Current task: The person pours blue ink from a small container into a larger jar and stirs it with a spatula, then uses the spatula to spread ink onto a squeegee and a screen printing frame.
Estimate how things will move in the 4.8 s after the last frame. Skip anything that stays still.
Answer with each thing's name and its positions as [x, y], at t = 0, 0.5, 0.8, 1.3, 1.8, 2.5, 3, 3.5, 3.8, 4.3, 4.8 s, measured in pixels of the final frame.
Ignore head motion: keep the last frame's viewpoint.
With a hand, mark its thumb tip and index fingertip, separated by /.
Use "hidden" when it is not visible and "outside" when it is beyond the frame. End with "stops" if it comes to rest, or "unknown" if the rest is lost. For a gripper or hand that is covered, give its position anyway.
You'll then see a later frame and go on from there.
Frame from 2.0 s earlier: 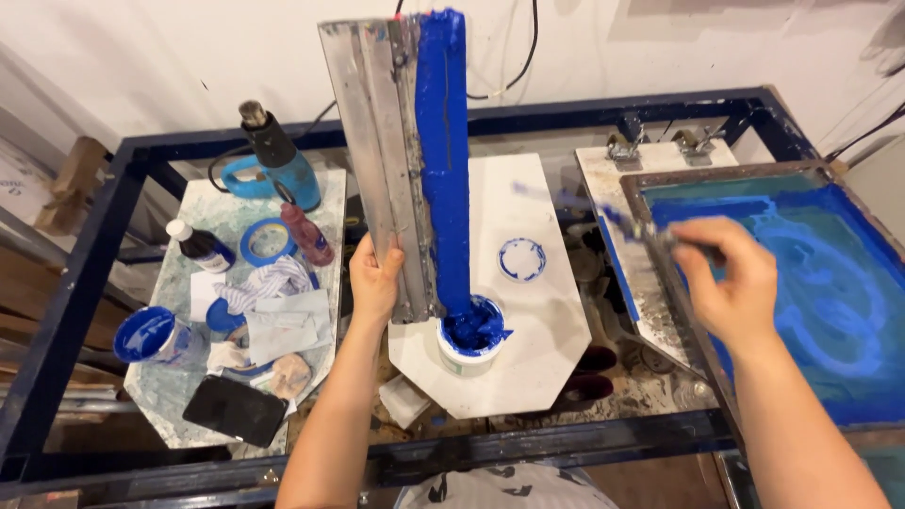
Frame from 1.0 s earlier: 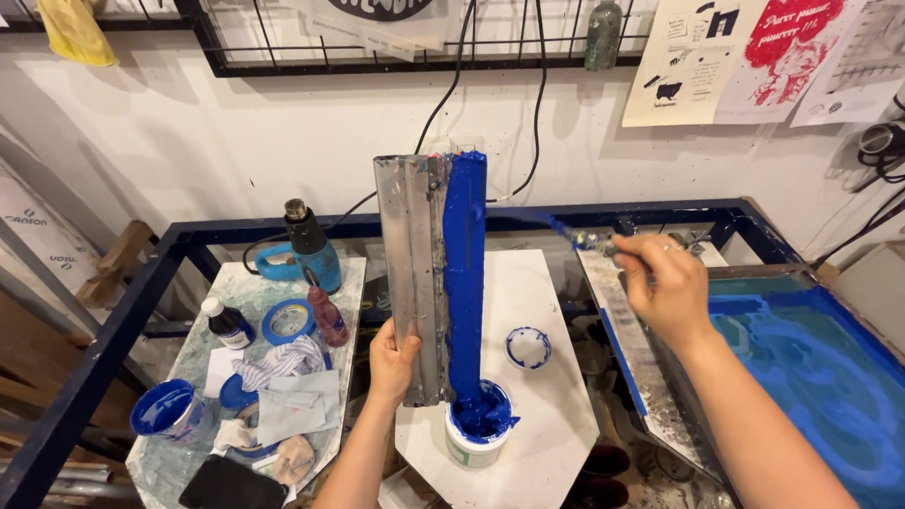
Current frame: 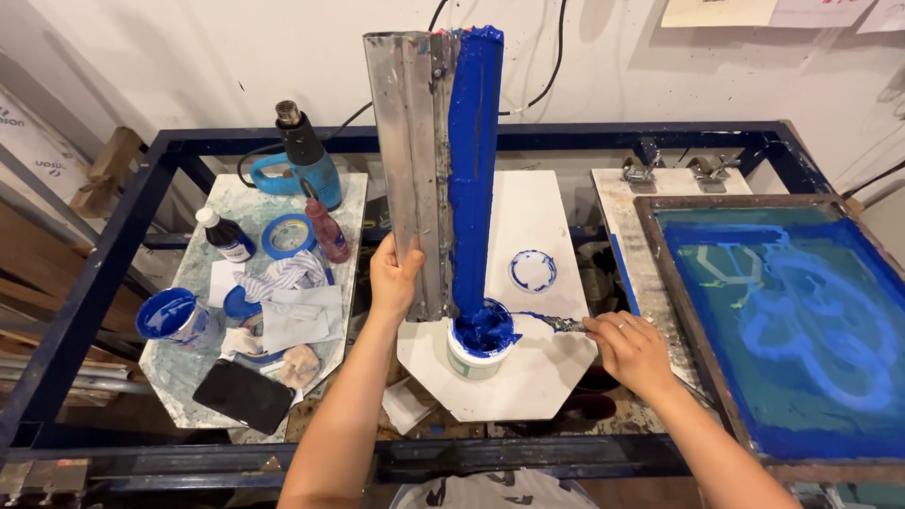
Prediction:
metal squeegee with blue-inked blade: [438, 181] [436, 183] [447, 187] [444, 207] [441, 205] [435, 193] [431, 188] [436, 191] [441, 195] stops
ink-covered spatula: [554, 322] [595, 322] [624, 235] [612, 105] [597, 124] [560, 265] [555, 316] [583, 319] [617, 270] [589, 101] [554, 217]
right hand: [590, 328]/[590, 330] [644, 330]/[630, 332] [678, 257]/[672, 251] [670, 143]/[665, 129] [649, 156]/[644, 145] [602, 281]/[597, 273] [591, 325]/[589, 318] [634, 327]/[614, 329] [671, 282]/[662, 277] [639, 126]/[635, 118] [595, 221]/[592, 221]

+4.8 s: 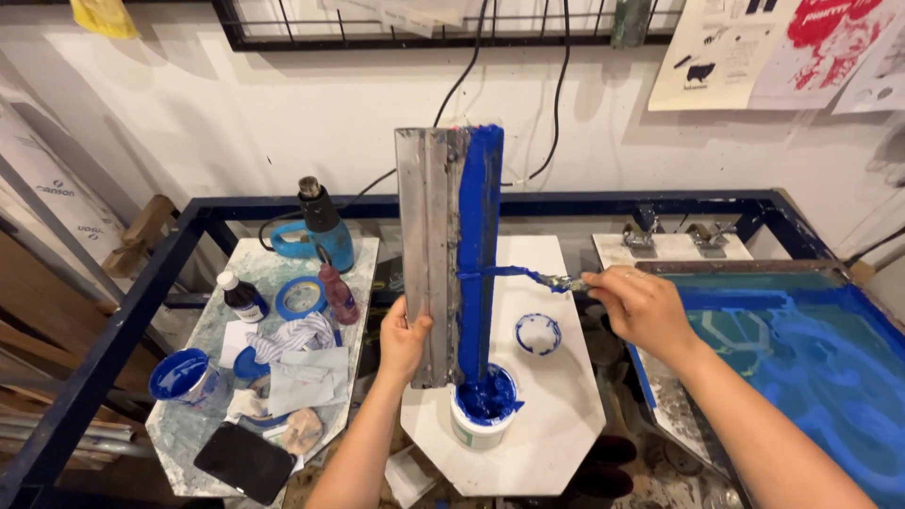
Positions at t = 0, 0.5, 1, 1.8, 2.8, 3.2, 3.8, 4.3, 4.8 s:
metal squeegee with blue-inked blade: [450, 260] [442, 254] [446, 254] [424, 251] [427, 254] [432, 252] [396, 225] [447, 336] [455, 362]
ink-covered spatula: [552, 281] [540, 350] [554, 380] [543, 428] [528, 452] [572, 483] [697, 319] [599, 255] [552, 262]
left hand: [431, 310]/[424, 299] [431, 308]/[424, 298] [432, 308]/[423, 295] [413, 318]/[412, 295] [404, 317]/[415, 297] [413, 307]/[418, 296] [389, 269]/[414, 262] [427, 292]/[456, 310] [457, 378]/[493, 403]
right hand: [591, 286]/[587, 286] [577, 354]/[580, 358] [586, 378]/[585, 385] [564, 465]/[559, 463] [542, 492]/[543, 481] outside [719, 364]/[719, 356] [626, 282]/[624, 273] [579, 299]/[580, 285]

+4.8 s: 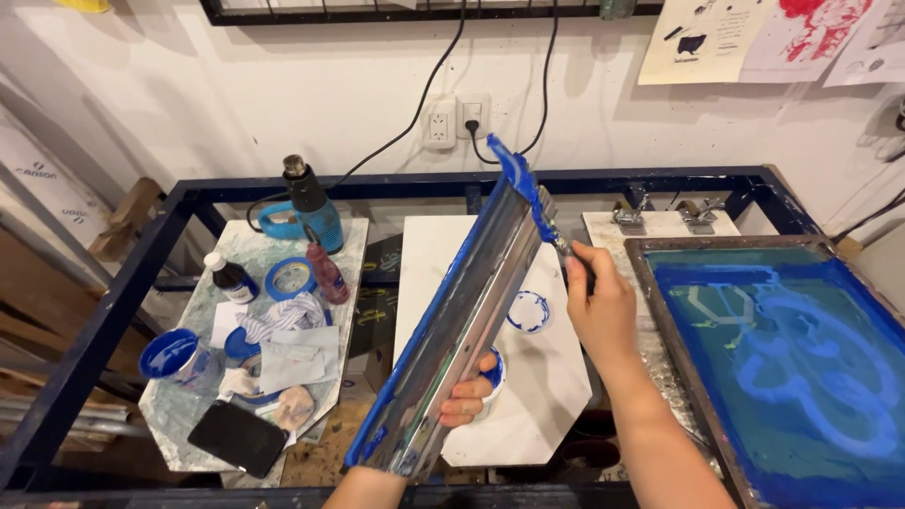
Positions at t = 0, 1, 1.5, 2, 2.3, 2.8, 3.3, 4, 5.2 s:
metal squeegee with blue-inked blade: [450, 328] [399, 273] [509, 334] [665, 420] [702, 444] [758, 379] [800, 252] [719, 246] [740, 243]
ink-covered spatula: [546, 229] [762, 454] outside [707, 292] [769, 377] outside outside outside outside
left hand: [452, 344]/[486, 366] [382, 314]/[397, 313] unknown
right hand: [572, 265]/[574, 252] [776, 506]/[781, 489] outside [737, 308]/[732, 302] [808, 363]/[793, 365] outside outside outside outside

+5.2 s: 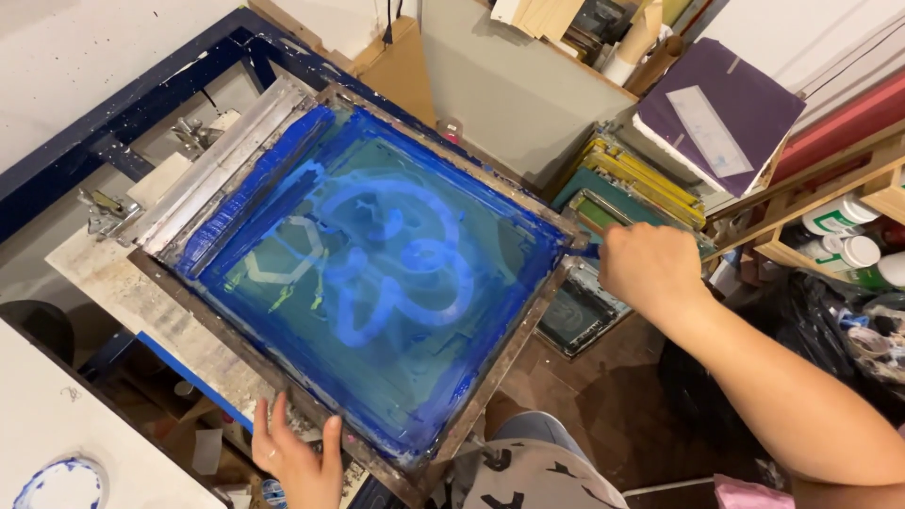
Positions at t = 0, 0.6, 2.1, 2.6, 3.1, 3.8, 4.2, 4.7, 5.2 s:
ink-covered spatula: [588, 249] [591, 260] hidden [392, 123] [396, 159] outside outside outside outside
left hand: [330, 416]/[285, 398] [336, 412]/[279, 394] [323, 430]/[253, 422] unknown
right hand: [626, 252]/[631, 270] [634, 278]/[632, 290] [458, 174]/[446, 156] [405, 146]/[408, 139] [422, 159]/[417, 154] outside outside outside outside

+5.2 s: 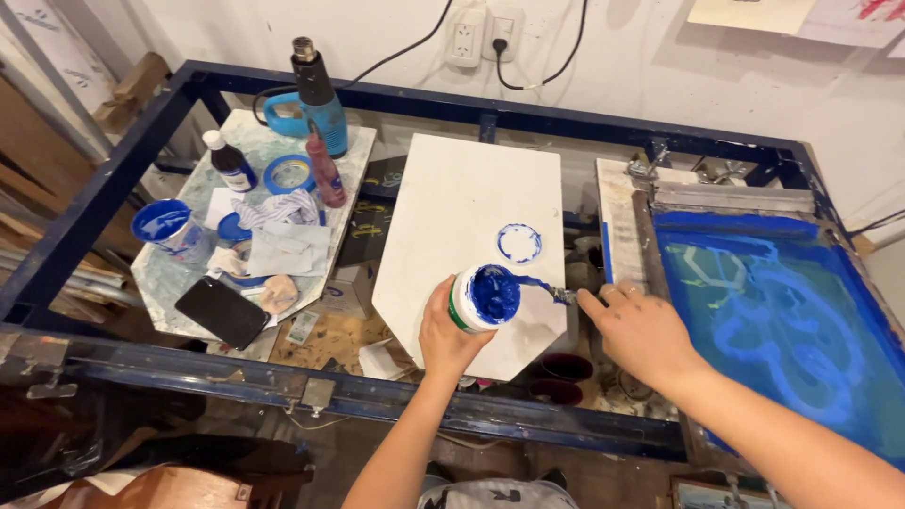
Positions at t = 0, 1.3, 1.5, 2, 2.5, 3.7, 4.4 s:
ink-covered spatula: [554, 291] [510, 330] [504, 336] [488, 312] hidden hidden [486, 322]
white jar of blue ink: [484, 298] [488, 318] [480, 318] [471, 316] [470, 317] [473, 322] [466, 317]
left hand: [494, 323]/[448, 282] [496, 349]/[477, 294] [495, 346]/[468, 294] [495, 346]/[458, 293] [499, 344]/[459, 291] [497, 347]/[462, 301] [495, 345]/[457, 299]
right hand: [609, 315]/[584, 296] [532, 333]/[527, 322] [515, 334]/[520, 335] [513, 327]/[502, 312] [506, 328]/[502, 318] [521, 335]/[514, 324] [503, 331]/[503, 321]

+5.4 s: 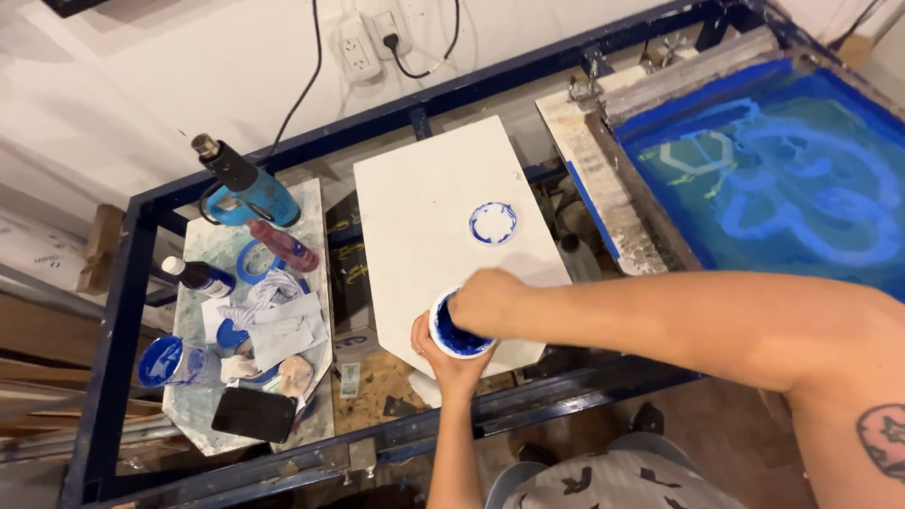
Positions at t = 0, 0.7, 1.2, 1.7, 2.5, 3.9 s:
ink-covered spatula: hidden hidden hidden [477, 311] hidden [552, 265]
white jar of blue ink: [458, 327] [456, 327] [463, 322] [472, 315] [479, 311] [454, 303]
left hand: [494, 332]/[429, 312] [495, 332]/[429, 311] [497, 332]/[432, 311] [503, 328]/[441, 302] [507, 331]/[451, 298] [486, 326]/[423, 294]
right hand: [480, 322]/[474, 322] [480, 324]/[467, 319] [485, 317]/[483, 321] [505, 307]/[495, 301] [510, 307]/[498, 306] [613, 253]/[588, 265]

